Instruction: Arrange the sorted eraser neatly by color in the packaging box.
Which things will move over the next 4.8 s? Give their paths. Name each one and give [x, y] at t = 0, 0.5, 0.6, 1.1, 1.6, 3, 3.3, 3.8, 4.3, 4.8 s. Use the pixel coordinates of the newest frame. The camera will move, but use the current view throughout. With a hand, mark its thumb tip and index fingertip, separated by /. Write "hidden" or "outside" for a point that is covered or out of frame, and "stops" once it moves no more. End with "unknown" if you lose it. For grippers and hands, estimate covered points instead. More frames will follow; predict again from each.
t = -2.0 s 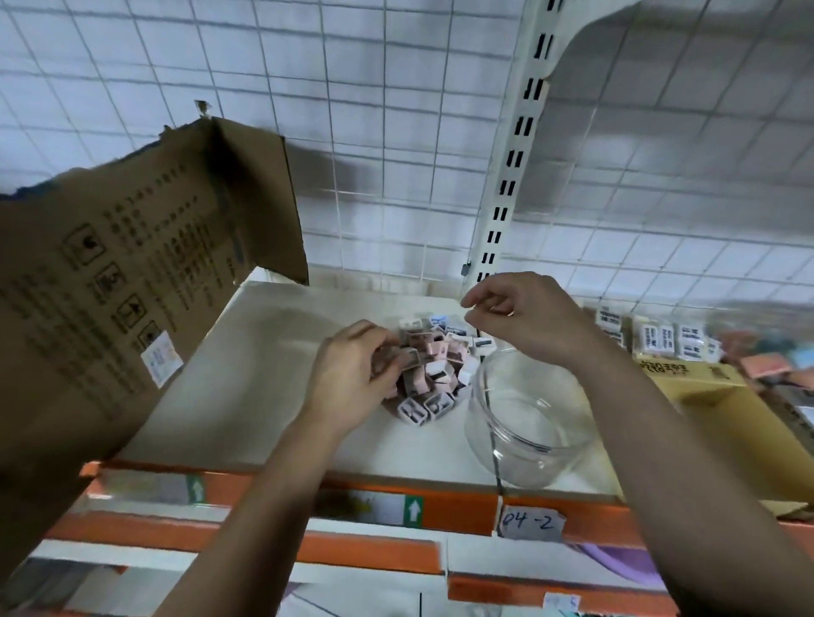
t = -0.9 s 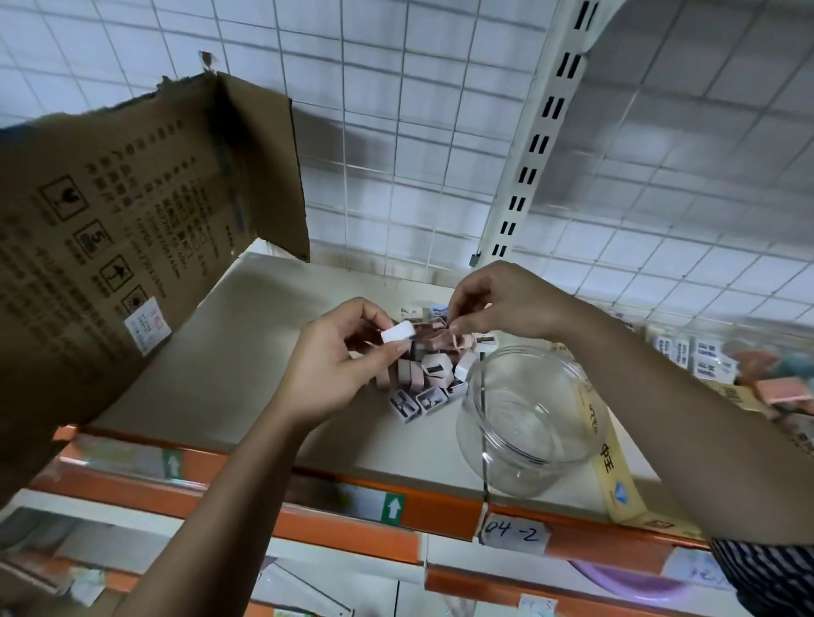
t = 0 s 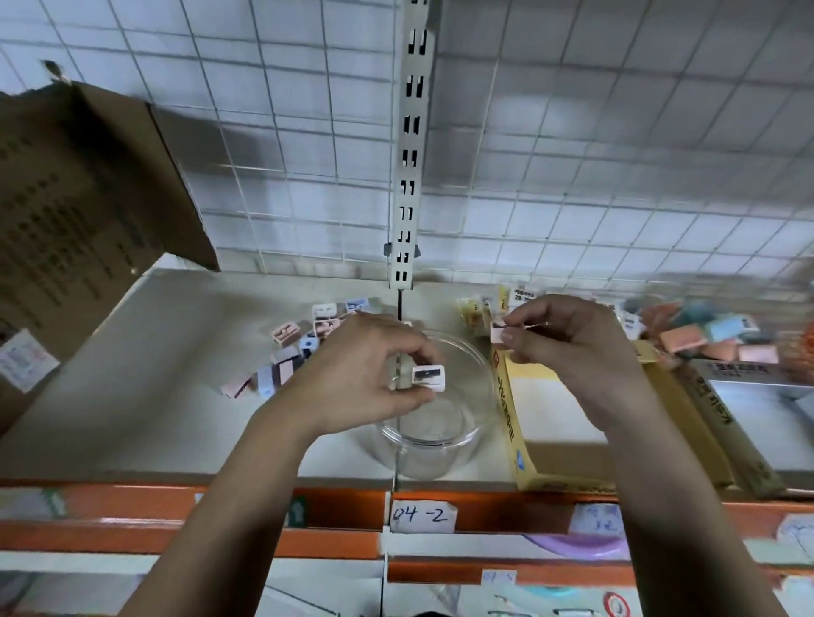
white pencil sharpener: [429, 378] [396, 387] stops
pink pencil sharpener: [500, 332] [421, 376] [416, 381] [437, 459] stops
pink pencil sharpener: hidden hidden hidden hidden hidden [430, 375] [403, 421] stops
white pencil sharpener: [399, 329] [399, 329] [399, 329] [399, 329] [400, 324] [483, 332] [468, 341] [448, 427] stops
left hand: [439, 394]/[445, 368] [316, 333]/[323, 330] [308, 334]/[315, 332] [308, 334]/[320, 331] [314, 336]/[321, 331] [435, 380]/[414, 376] [378, 329]/[374, 334] [303, 311]/[305, 317] [303, 319]/[307, 327] [312, 317]/[317, 317]
right hand: [499, 336]/[504, 325] [421, 387]/[432, 378] [416, 398]/[427, 389] [418, 306]/[409, 301] [400, 333]/[392, 319] [479, 341]/[473, 326] [462, 353]/[459, 329] [411, 338]/[402, 321] [375, 312]/[376, 310] [385, 324]/[383, 310]

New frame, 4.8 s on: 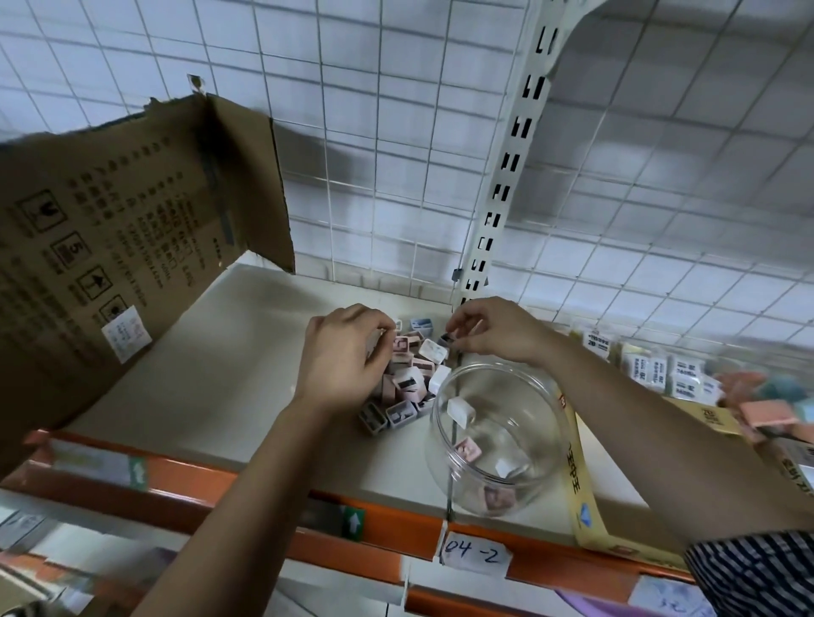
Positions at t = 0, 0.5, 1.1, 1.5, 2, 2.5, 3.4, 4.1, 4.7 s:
pale blue pencil sharpener: [448, 338] [468, 327] [530, 334] [566, 378] [574, 381] [573, 391] [510, 468] stops
pink pencil sharpener: [399, 343] [399, 343] [402, 338] [408, 336] [436, 332] [502, 423] [479, 438] stops
blue pencil sharpener: [421, 326] [421, 326] [421, 326] [421, 326] [421, 326] [421, 326] [421, 326] [421, 325] [470, 304]
left hand: [386, 333]/[389, 333] [389, 341]/[389, 343] [397, 356]/[400, 340] [397, 351]/[401, 340] [426, 316]/[439, 330] [524, 402]/[515, 408] [391, 342]/[397, 340] [353, 342]/[361, 341] [393, 323]/[390, 315]
right hand: [449, 348]/[448, 334] [467, 337]/[459, 322] [540, 330]/[528, 324] [553, 392]/[566, 380] [575, 392]/[589, 391] [575, 405]/[598, 412] [549, 360]/[548, 361] [427, 336]/[422, 327] [466, 314]/[456, 301]

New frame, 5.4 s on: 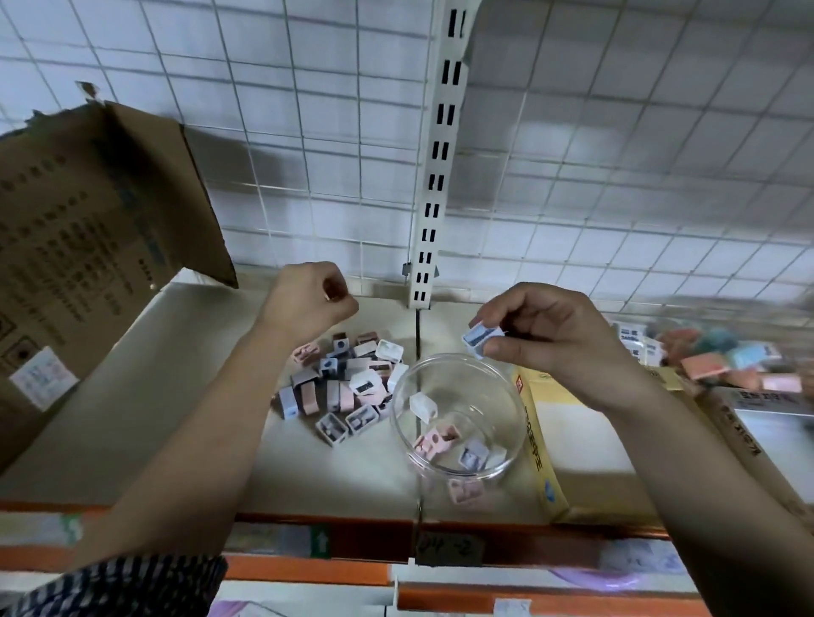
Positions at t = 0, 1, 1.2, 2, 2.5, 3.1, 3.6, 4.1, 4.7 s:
blue pencil sharpener: [481, 337] [450, 451] stops
white pencil sharpener: hidden [429, 346] [429, 347] [456, 414] stops
white pencil sharpener: [389, 351] [389, 351] [389, 351] [389, 351] [389, 351] [387, 350] [389, 342] [410, 360] [453, 315]
white pencil sharpener: [365, 382] [365, 382] [365, 382] [365, 382] [365, 382] [365, 382] [374, 381] [353, 359] [348, 350]
left hand: [351, 302]/[346, 299] [440, 363]/[433, 335] [440, 365]/[428, 344] [467, 397]/[452, 377] [321, 339]/[322, 340] [319, 352]/[322, 355] [376, 387]/[364, 374] [352, 362]/[341, 356] [358, 367]/[342, 356]
right hand: [488, 353]/[489, 334] [548, 390]/[549, 397] [545, 388]/[544, 394] [537, 393]/[534, 394] [441, 329]/[433, 324] [384, 348]/[379, 341] [393, 353]/[385, 341] [416, 370]/[399, 356] [461, 337]/[472, 319]

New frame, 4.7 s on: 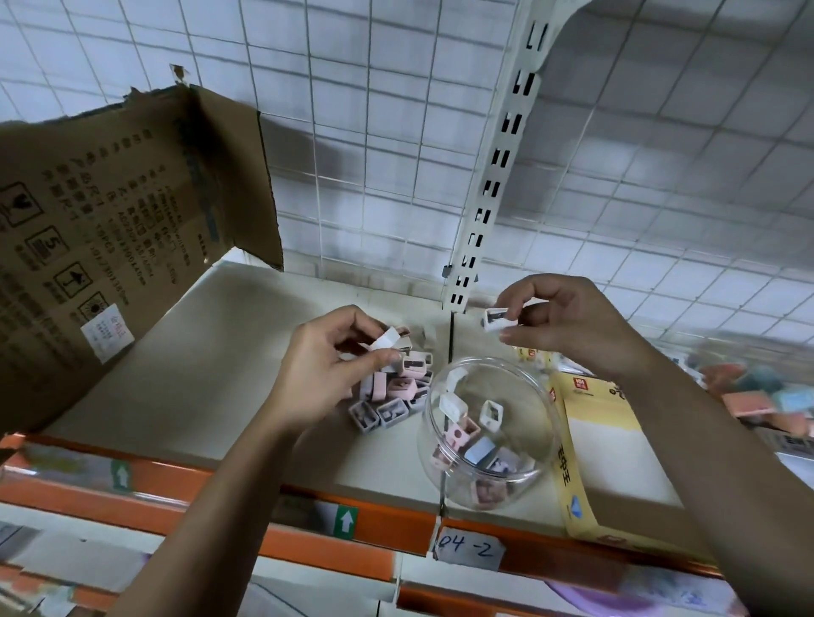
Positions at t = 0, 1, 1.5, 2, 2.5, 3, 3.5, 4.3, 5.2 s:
white pencil sharpener: [497, 319] [514, 431] stops
white pencil sharpener: [387, 342] [496, 398] [486, 410] [486, 410] [486, 410] [486, 410] [486, 410] hidden hidden
white pencil sharpener: hidden hidden hidden hidden hidden [472, 322] [526, 329] [512, 409] [519, 447]
pink pencil sharpener: hidden hidden hidden hidden [401, 387] [408, 387] [407, 339] [449, 315] [499, 396]
left hand: [398, 358]/[384, 346] [522, 385]/[521, 388] [436, 323]/[442, 324] [399, 356]/[408, 357] [373, 361]/[381, 362] [417, 398]/[402, 390] [415, 356]/[404, 358] [461, 320]/[450, 318] [519, 422]/[496, 399]
right hand: [503, 342]/[515, 325] [593, 420]/[590, 413] [584, 418]/[579, 412] [477, 331]/[473, 340] [437, 348]/[436, 372] [467, 337]/[460, 319] [522, 325]/[527, 317] [512, 420]/[520, 408] [587, 419]/[584, 419]

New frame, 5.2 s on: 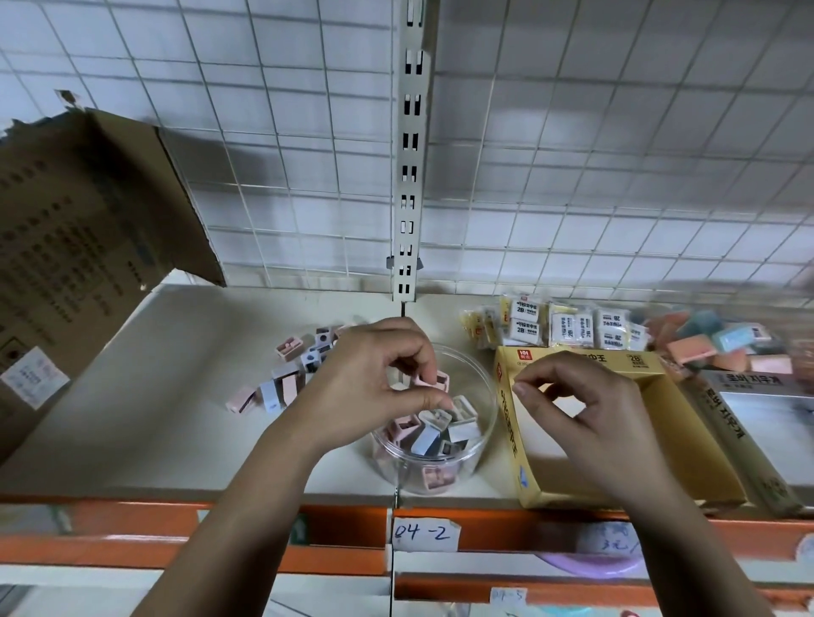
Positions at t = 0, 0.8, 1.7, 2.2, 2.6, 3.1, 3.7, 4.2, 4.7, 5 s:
pink pencil sharpener: [434, 380] [420, 408] [420, 408] [420, 408] [420, 408] hidden hidden hidden hidden hidden
white pencil sharpener: [372, 329] [372, 329] [416, 296] [463, 339] [430, 393] [423, 419] stops
pink pencil sharpener: hidden [362, 362] [362, 362] [365, 366] [345, 348] [438, 377] [463, 437] stops
white pencil sharpener: hidden hidden hidden hidden hidden hidden [358, 357] [363, 355] [369, 348] [397, 315]
left hand: [452, 404]/[427, 384] [313, 351]/[317, 347] [332, 364]/[333, 358] [368, 381]/[365, 368] [367, 354]/[361, 349] [442, 393]/[422, 385] [329, 374]/[330, 373] [332, 389]/[330, 390] [341, 395]/[335, 394] [359, 435]/[343, 411]
right hand: [520, 390]/[516, 390] [401, 310]/[394, 305] [410, 308]/[417, 295] [446, 366]/[466, 346] [418, 407]/[438, 399] [511, 366]/[510, 369] [429, 321]/[425, 318] [375, 357]/[364, 354] [379, 357]/[381, 346] [406, 324]/[405, 311]

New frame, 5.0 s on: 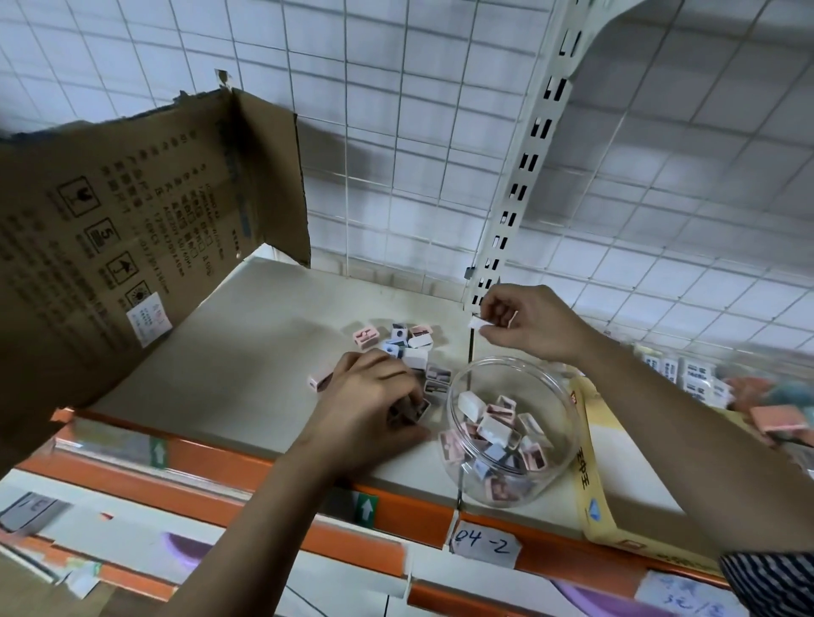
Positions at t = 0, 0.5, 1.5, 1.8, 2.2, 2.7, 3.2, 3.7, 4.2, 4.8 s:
white pencil sharpener: [481, 324] [543, 337] hidden hidden hidden hidden hidden hidden hidden hidden
pale lilac pencil sharpener: hidden [394, 371] [482, 361] [509, 392] [495, 429] stops
pink pencil sharpener: [420, 331] [420, 331] [420, 331] [420, 331] [420, 331] [420, 331] [424, 327] [440, 332] [526, 308] [563, 376]
left hand: [432, 432]/[417, 406] [427, 363]/[422, 356] [497, 379]/[487, 364] [538, 395]/[526, 391] [493, 343]/[485, 350] [374, 341]/[378, 339] [370, 339]/[376, 339] [374, 334]/[378, 332] [411, 329]/[397, 327] [405, 326]/[398, 323]
right hand: [484, 335]/[486, 323] [539, 360]/[551, 346] [596, 407]/[587, 401] [593, 421]/[586, 415] [600, 413]/[592, 406] [479, 323]/[472, 318] [435, 329]/[424, 325] [440, 343]/[450, 337] [530, 325]/[538, 314] [571, 379]/[572, 368]

